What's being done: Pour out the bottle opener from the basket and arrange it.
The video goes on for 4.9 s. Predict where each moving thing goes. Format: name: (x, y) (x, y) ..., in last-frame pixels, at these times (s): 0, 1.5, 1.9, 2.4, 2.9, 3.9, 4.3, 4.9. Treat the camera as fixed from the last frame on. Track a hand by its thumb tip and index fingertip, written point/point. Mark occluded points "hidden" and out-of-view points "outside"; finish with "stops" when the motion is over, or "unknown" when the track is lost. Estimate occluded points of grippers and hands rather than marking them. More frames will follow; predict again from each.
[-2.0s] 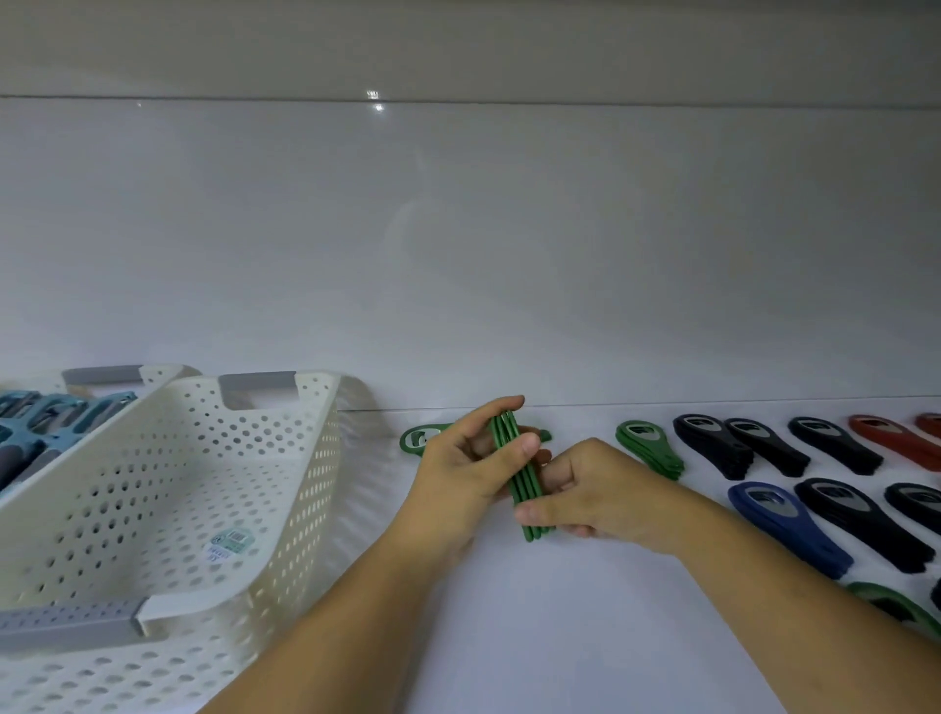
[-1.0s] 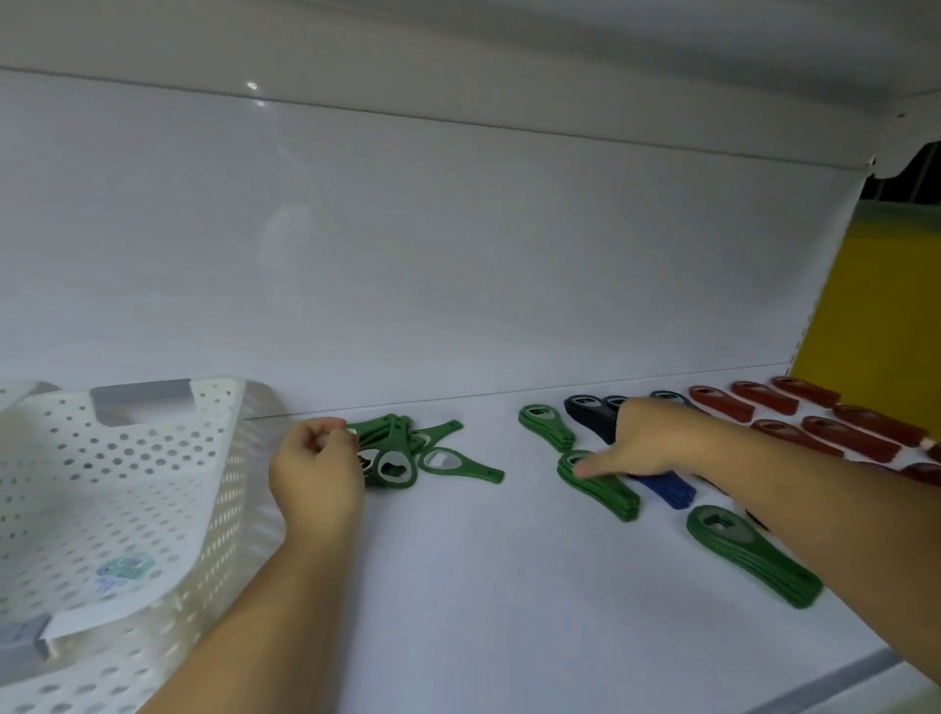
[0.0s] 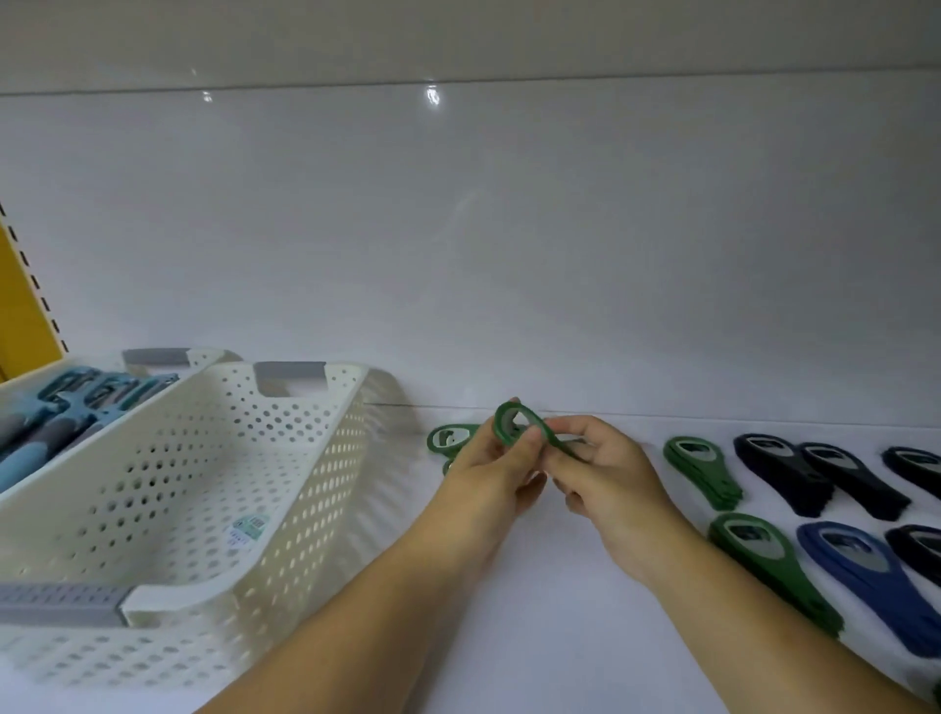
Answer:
stack of green bottle openers: (529, 431) (451, 451) (450, 469) (466, 483) (447, 475) (511, 507) (500, 497) (538, 470)
left hand: (544, 425)/(539, 415) (459, 425)/(453, 375) (437, 409)/(458, 426) (441, 401)/(465, 409) (436, 417)/(456, 431) (527, 459)/(530, 444) (505, 454)/(507, 413) (593, 491)/(586, 412)
right hand: (529, 443)/(535, 430) (515, 493)/(498, 438) (525, 481)/(514, 474) (555, 444)/(547, 445) (522, 491)/(498, 444) (546, 444)/(539, 457) (535, 445)/(551, 477) (526, 527)/(545, 528)

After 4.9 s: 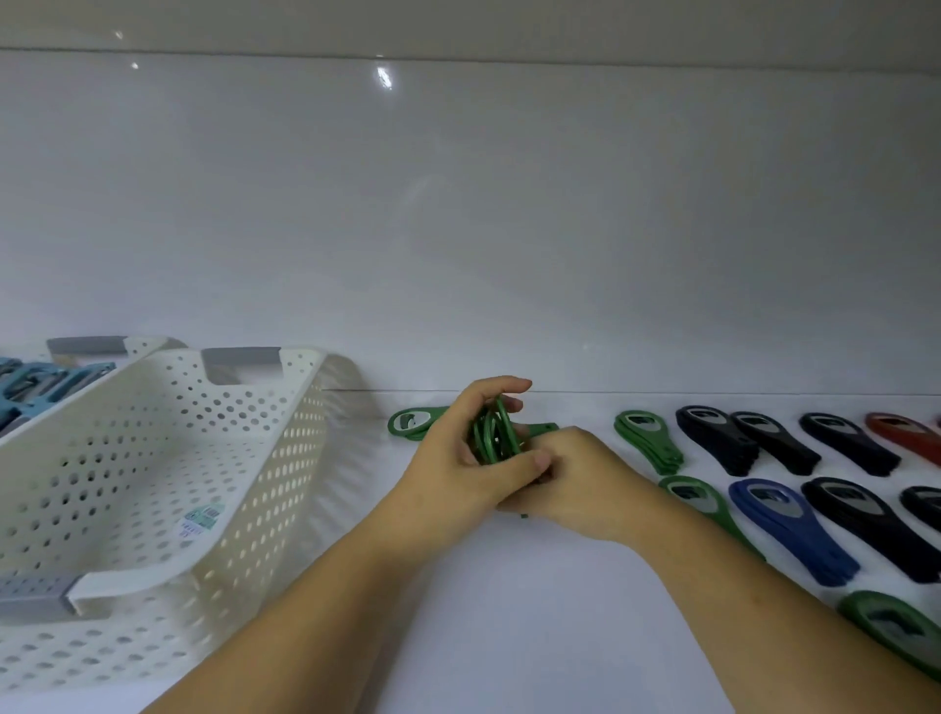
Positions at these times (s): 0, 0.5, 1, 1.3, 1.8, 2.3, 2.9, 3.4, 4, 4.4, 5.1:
stack of green bottle openers: (498, 446) (504, 445) (502, 464) (493, 469) (565, 515) (824, 678) (804, 643) (788, 617) stops
stack of green bottle openers: hidden hidden hidden hidden (515, 439) (515, 439) (515, 439) (495, 438) (467, 400) (389, 445) (384, 445)
left hand: (551, 459)/(543, 385) (550, 461)/(543, 364) (557, 498)/(551, 387) (525, 456)/(517, 418) (507, 431)/(520, 420) (456, 425)/(468, 436) (402, 430)/(417, 442) (360, 422)/(362, 409) (476, 389)/(475, 388) (372, 398)/(398, 401) (363, 397)/(387, 391)
right hand: (489, 498)/(506, 498) (474, 503)/(471, 480) (466, 532)/(458, 481) (485, 516)/(506, 522) (549, 567)/(634, 555) outside (538, 470)/(559, 498) (503, 431)/(496, 432) (485, 389)/(475, 417) (454, 446)/(454, 390) (490, 417)/(489, 442)

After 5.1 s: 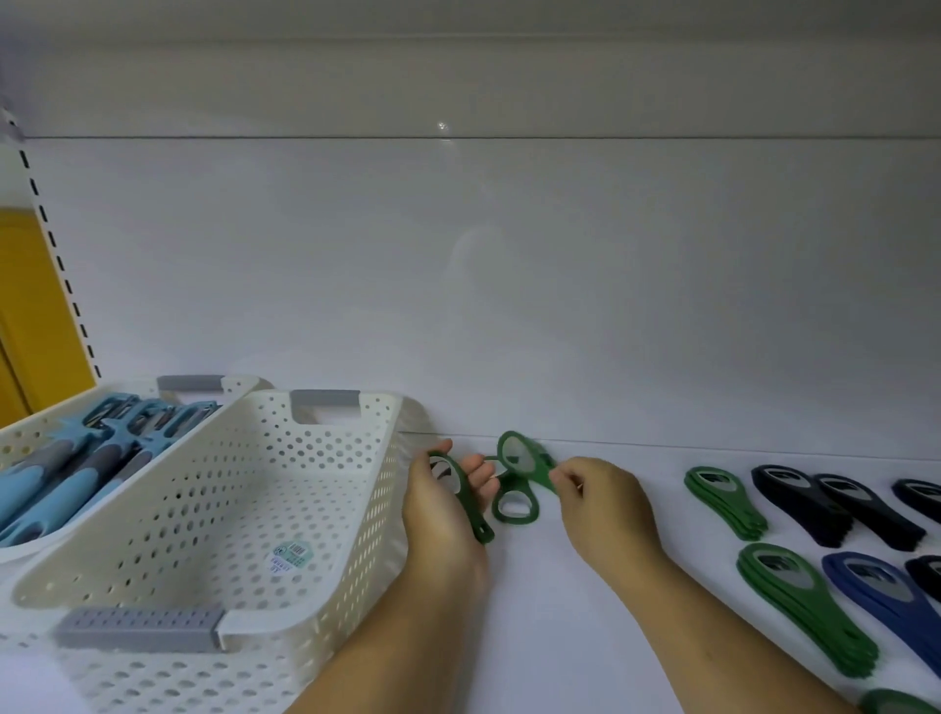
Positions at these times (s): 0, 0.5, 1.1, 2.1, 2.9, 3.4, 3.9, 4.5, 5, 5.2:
stack of green bottle openers: (462, 495) (468, 495) (460, 460) (465, 505) (474, 511) (484, 511) (502, 486) (556, 471) (578, 499) (586, 490)
left hand: (438, 444)/(461, 439) (467, 474)/(455, 438) (471, 457)/(484, 439) (445, 471)/(441, 452) (461, 467)/(441, 446) (465, 447)/(465, 448) (479, 423)/(468, 423) (580, 433)/(577, 427) (603, 534)/(598, 437) (620, 529)/(599, 429)
right hand: (558, 468)/(557, 493) (528, 480)/(518, 486) (568, 438)/(556, 454) (523, 499)/(530, 462) (524, 472)/(513, 457) (529, 498)/(531, 494) (519, 480)/(522, 500) (535, 544)/(544, 554) (528, 565)/(519, 540) (534, 561)/(517, 527)

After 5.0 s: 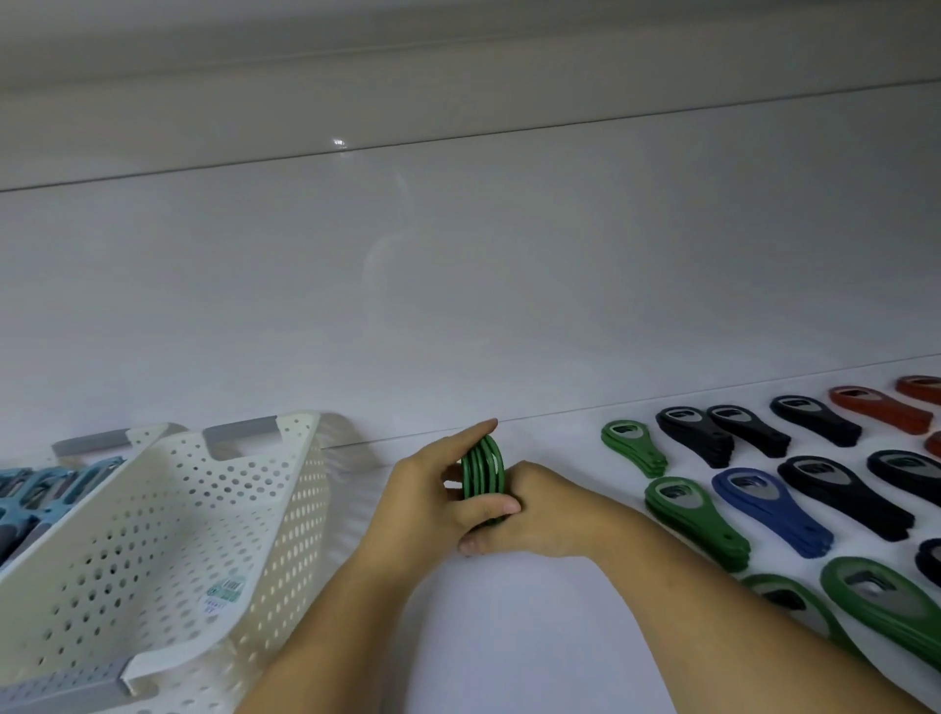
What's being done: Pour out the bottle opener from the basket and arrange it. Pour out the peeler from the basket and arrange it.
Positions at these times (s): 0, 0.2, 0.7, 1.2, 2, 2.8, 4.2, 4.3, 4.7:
stack of green bottle openers: (484, 474) (486, 464) (480, 493) (464, 492) (576, 447) hidden hidden hidden hidden
white perforated basket: (168, 567) (168, 567) (168, 567) (168, 567) (168, 567) (168, 567) (3, 624) outside outside
left hand: (518, 500)/(500, 414) (529, 492)/(495, 407) (526, 492)/(515, 441) (462, 435)/(466, 422) (482, 475)/(482, 448) (486, 565)/(523, 551) unknown
right hand: (456, 545)/(450, 524) (457, 540)/(445, 512) (451, 566)/(472, 532) (459, 528)/(495, 526) (572, 475)/(604, 451) (505, 453)/(535, 459) (1, 690)/(46, 658) outside outside

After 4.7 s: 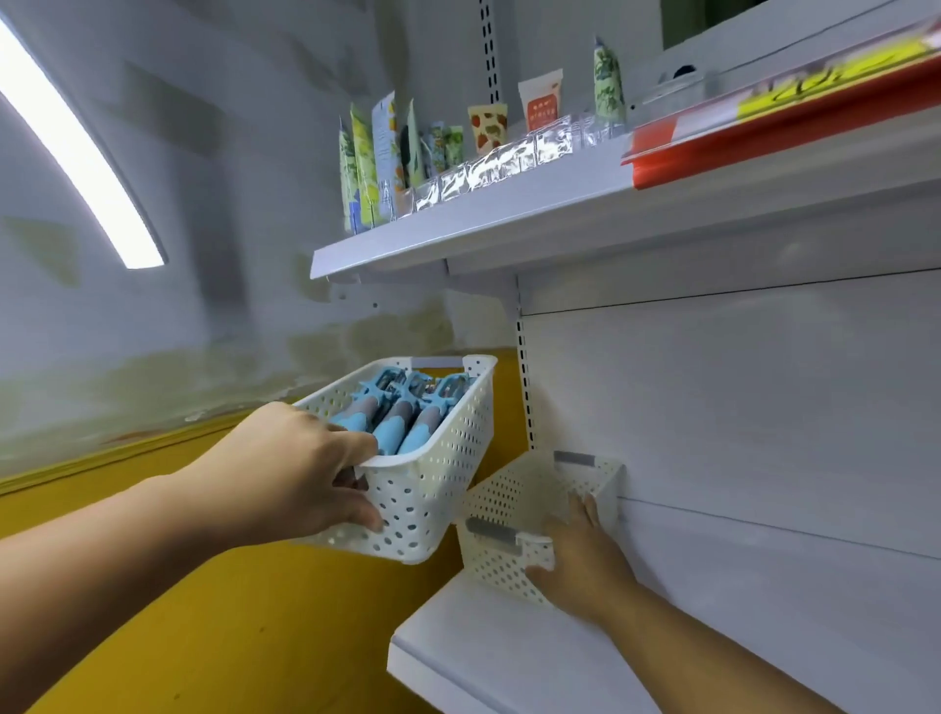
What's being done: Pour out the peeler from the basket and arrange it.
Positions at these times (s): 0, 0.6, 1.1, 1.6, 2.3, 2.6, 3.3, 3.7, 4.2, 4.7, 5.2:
white perforated basket: (538, 523) (544, 542) stops
white perforated basket: (404, 453) (731, 553) outside (797, 575) (791, 569) (800, 570) outside outside (681, 393) (533, 441) (533, 472)
pile of blue, pink and mint peelers: (401, 411) (732, 494) outside (736, 562) (708, 590) (741, 619) (842, 623) (833, 619) (813, 619) stops
left hand: (398, 528)/(359, 497) (800, 621)/(760, 558) outside (722, 532)/(775, 573) (732, 567)/(712, 541) (742, 578)/(742, 556) (800, 593)/(754, 542) (727, 578)/(712, 551) (689, 472)/(667, 468) (486, 483)/(484, 476) (479, 486)/(497, 485)
right hand: (523, 557)/(529, 506) (790, 702)/(793, 560) outside (769, 574)/(838, 482) (768, 581)/(800, 491) (816, 593)/(782, 496) outside outside (732, 437)/(772, 386) (798, 569)/(789, 507) (900, 595)/(899, 562)

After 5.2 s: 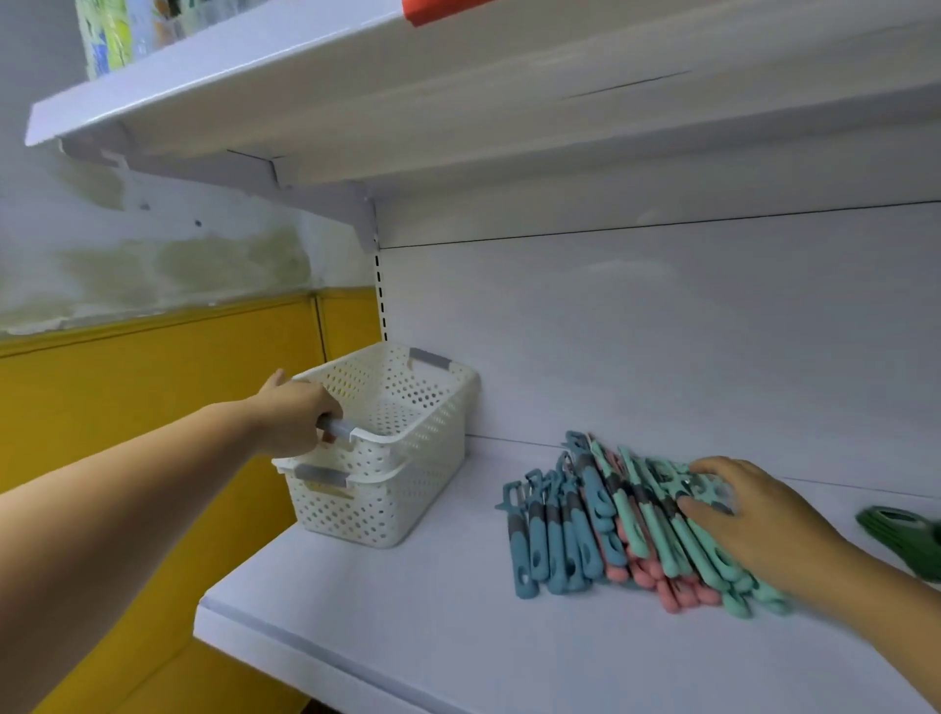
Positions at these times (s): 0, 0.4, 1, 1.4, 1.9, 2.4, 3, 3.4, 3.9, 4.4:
white perforated basket: (385, 415) (383, 416) (397, 442) (377, 443) stops
pile of blue, pink and mint peelers: (617, 523) (617, 523) (617, 523) (584, 517) (557, 503) (546, 502) stops
bunch of mint green peelers: (713, 537) (718, 532) (720, 532) (659, 519) (667, 521) (785, 551) (812, 569) (829, 572) (833, 561) (840, 563)
left hand: (315, 429)/(337, 428) (319, 423)/(326, 434) (382, 428)/(433, 429) (623, 510)/(603, 479) (582, 503)/(568, 525) (709, 539)/(692, 501) (867, 680)/(827, 527) (887, 684)/(865, 595) (906, 658)/(842, 525) (796, 517)/(770, 487)
right hand: (674, 498)/(678, 471) (702, 525)/(710, 510) (700, 535)/(709, 509) (632, 526)/(655, 508) (652, 526)/(676, 495) (774, 561)/(789, 521) (853, 561)/(837, 555) (862, 522)/(871, 526) (860, 544)/(865, 549) (873, 517)/(868, 529)

